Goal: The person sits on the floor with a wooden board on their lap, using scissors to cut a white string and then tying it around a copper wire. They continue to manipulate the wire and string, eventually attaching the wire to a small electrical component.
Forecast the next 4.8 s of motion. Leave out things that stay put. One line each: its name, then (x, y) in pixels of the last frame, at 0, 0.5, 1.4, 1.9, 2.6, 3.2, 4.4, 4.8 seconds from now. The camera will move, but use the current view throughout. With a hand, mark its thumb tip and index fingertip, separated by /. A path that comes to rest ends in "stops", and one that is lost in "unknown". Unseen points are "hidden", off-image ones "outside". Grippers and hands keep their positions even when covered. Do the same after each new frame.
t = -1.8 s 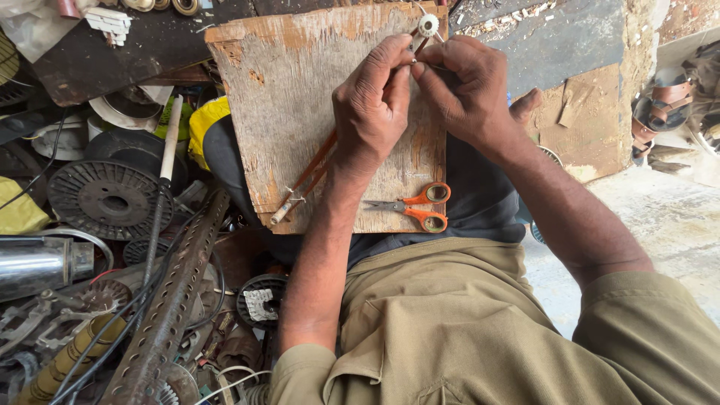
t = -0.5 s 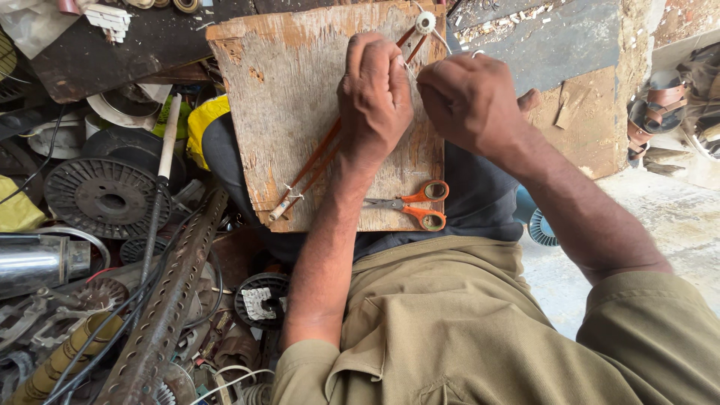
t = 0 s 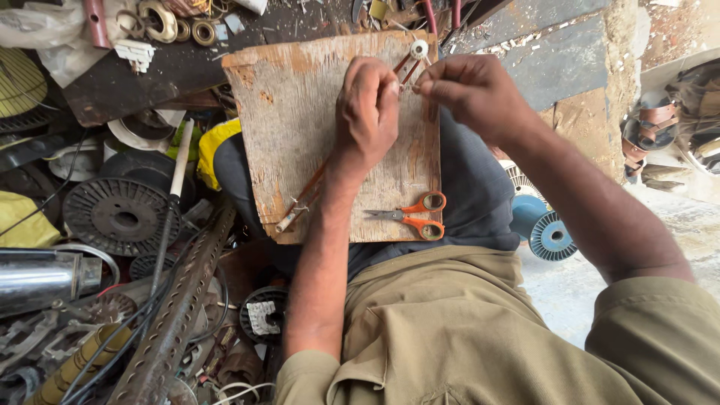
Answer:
white string: (412, 84) (408, 83) (407, 73) (400, 84) (394, 81) (401, 77) (405, 87) (412, 92)
left hand: (393, 81)/(395, 80) (398, 90)/(391, 75) (400, 75)/(393, 79) (393, 74)/(387, 78) (387, 74)/(383, 67) (392, 80)/(380, 53) (390, 72)/(385, 58) (403, 85)/(403, 78)
right hand: (424, 87)/(417, 89) (424, 77)/(420, 74) (414, 76)/(406, 80) (416, 92)/(412, 90) (402, 86)/(403, 77) (406, 80)/(414, 73) (422, 103)/(421, 99) (431, 107)/(419, 107)

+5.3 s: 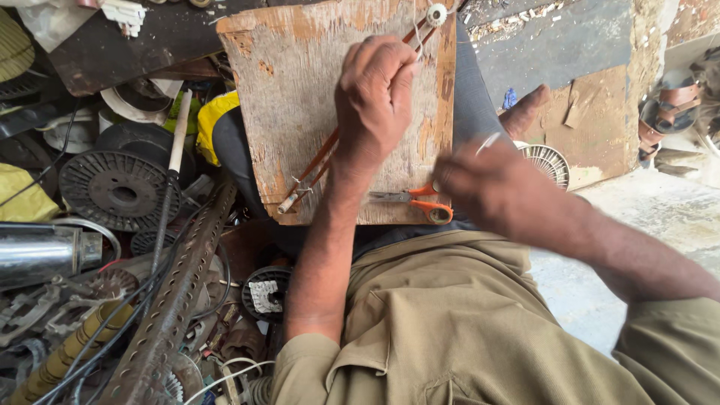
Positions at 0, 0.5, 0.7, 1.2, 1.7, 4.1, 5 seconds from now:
orange-handled scissors: (416, 200) (413, 193) (423, 183) (452, 96) (434, 94) (445, 206) (445, 206)
white string: (419, 40) (424, 38) (428, 39) (431, 65) (435, 29) (433, 78) (463, 15)
left hand: (410, 60)/(411, 65) (412, 42)/(409, 53) (416, 45)/(414, 55) (417, 56)/(422, 59) (434, 48)/(429, 54) (349, 144)/(340, 138) (409, 44)/(406, 27)
right hand: (455, 188)/(436, 170) (437, 222)/(416, 186) (460, 208)/(430, 175) (456, 123)/(454, 81) (431, 114)/(433, 64) outside (479, 27)/(487, 23)

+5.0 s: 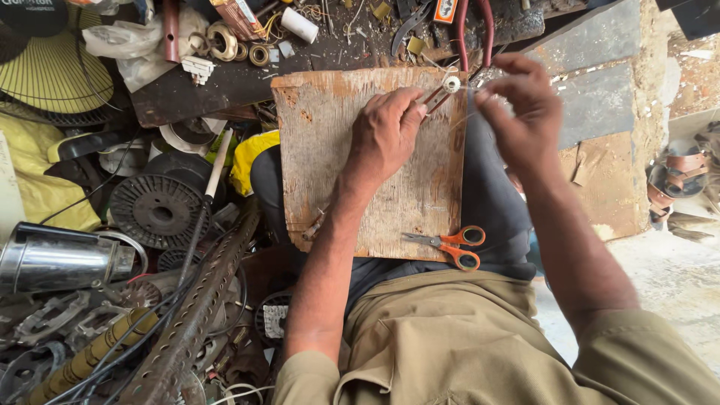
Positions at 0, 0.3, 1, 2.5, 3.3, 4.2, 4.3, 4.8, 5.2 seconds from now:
orange-handled scissors: (448, 244) (448, 244) (448, 244) (448, 244) (430, 242) (413, 225) (407, 227) (402, 227) (400, 229)
white string: (464, 89) (483, 60) (482, 50) hidden (402, 157) stops
left hand: (420, 106)/(418, 93) (425, 107)/(425, 101) (415, 107)/(415, 98) (336, 117)/(336, 115) (336, 109)/(336, 118) (299, 241)/(280, 210) (303, 248)/(288, 226) (297, 248)/(295, 246) (316, 193)/(310, 198)
right hand: (478, 96)/(485, 93) (518, 70)/(518, 67) (505, 45)/(506, 40) (515, 113)/(514, 92) (454, 257)/(426, 239) (430, 245)/(410, 215) (422, 242)/(403, 215) (417, 240)/(396, 217) (416, 243)/(399, 214)

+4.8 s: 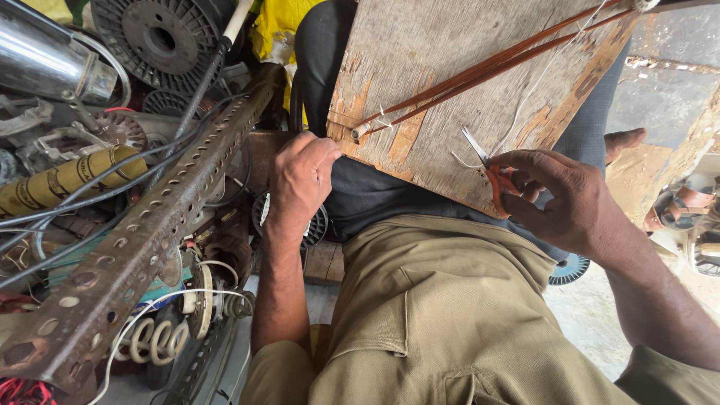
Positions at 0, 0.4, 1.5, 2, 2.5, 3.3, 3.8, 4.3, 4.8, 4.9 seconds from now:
orange-handled scissors: (493, 173) (482, 175) (413, 131) (434, 179) (470, 175) (514, 204) stops
white string: (531, 90) (531, 90) (531, 90) (531, 90) (531, 90) (531, 90) (531, 90) (684, 37) outside outside
left hand: (338, 148)/(337, 146) (403, 89)/(389, 93) (399, 66)/(395, 66) (340, 53)/(337, 50) outside outside unknown
right hand: (500, 195)/(493, 159) (493, 198)/(489, 157) (437, 145)/(410, 124) (448, 211)/(438, 170) (484, 209)/(471, 185) (627, 125)/(653, 106) (599, 118)/(615, 101) (662, 54)/(655, 59) outside outside

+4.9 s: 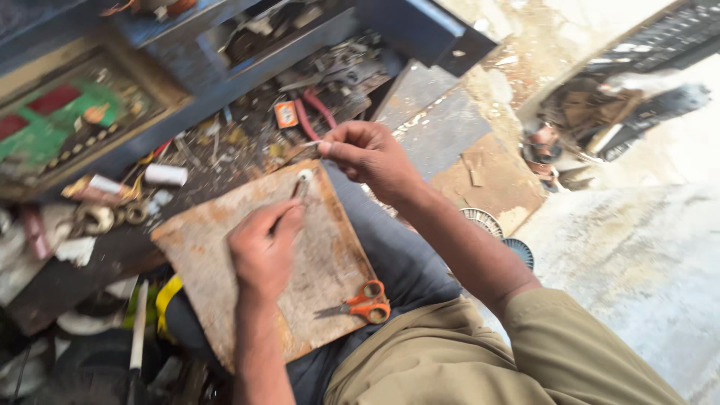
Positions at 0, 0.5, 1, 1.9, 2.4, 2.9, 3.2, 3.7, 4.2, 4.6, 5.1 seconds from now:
white string: (311, 144) (311, 185) (316, 239) (298, 165) (285, 206) (288, 209) (287, 209) (286, 208) (285, 208) (287, 213) (292, 199)
left hand: (295, 208)/(292, 201) (271, 221)/(262, 218) (310, 257)/(311, 243) (296, 199)/(297, 193) (287, 210)/(282, 200) (288, 210)/(286, 202) (283, 213)/(286, 202) (285, 210)/(276, 201) (288, 208)/(281, 205) stops
right hand: (327, 151)/(329, 154) (336, 154)/(339, 151) (315, 256)/(301, 230) (331, 149)/(346, 158) (296, 185)/(293, 192) (290, 194)/(295, 190) (291, 201)/(298, 184) (283, 206)/(295, 181) (290, 203)/(289, 201) (298, 195)/(307, 194) (299, 204)/(295, 196)

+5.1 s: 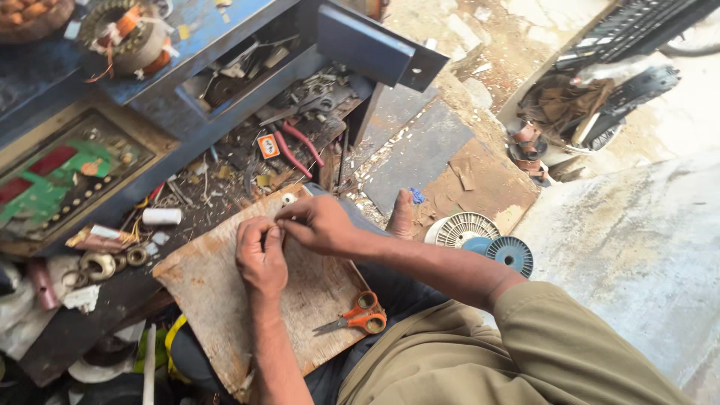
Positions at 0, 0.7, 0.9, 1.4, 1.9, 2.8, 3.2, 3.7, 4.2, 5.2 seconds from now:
left hand: (272, 227)/(272, 228) (275, 230)/(263, 225) (276, 227)/(261, 224) (273, 227)/(257, 223) (277, 228)/(252, 221) (269, 226)/(257, 223) (272, 228)/(262, 232) (273, 228)/(261, 230) (274, 226)/(254, 218) (274, 223)/(254, 224)
right hand: (286, 226)/(281, 219) (288, 232)/(286, 220) (289, 224)/(289, 215) (288, 223)/(286, 221) (289, 220)/(289, 218) (293, 231)/(289, 226) (292, 225)/(297, 227) (286, 231)/(280, 225) (285, 224)/(285, 217) (281, 221)/(284, 216)

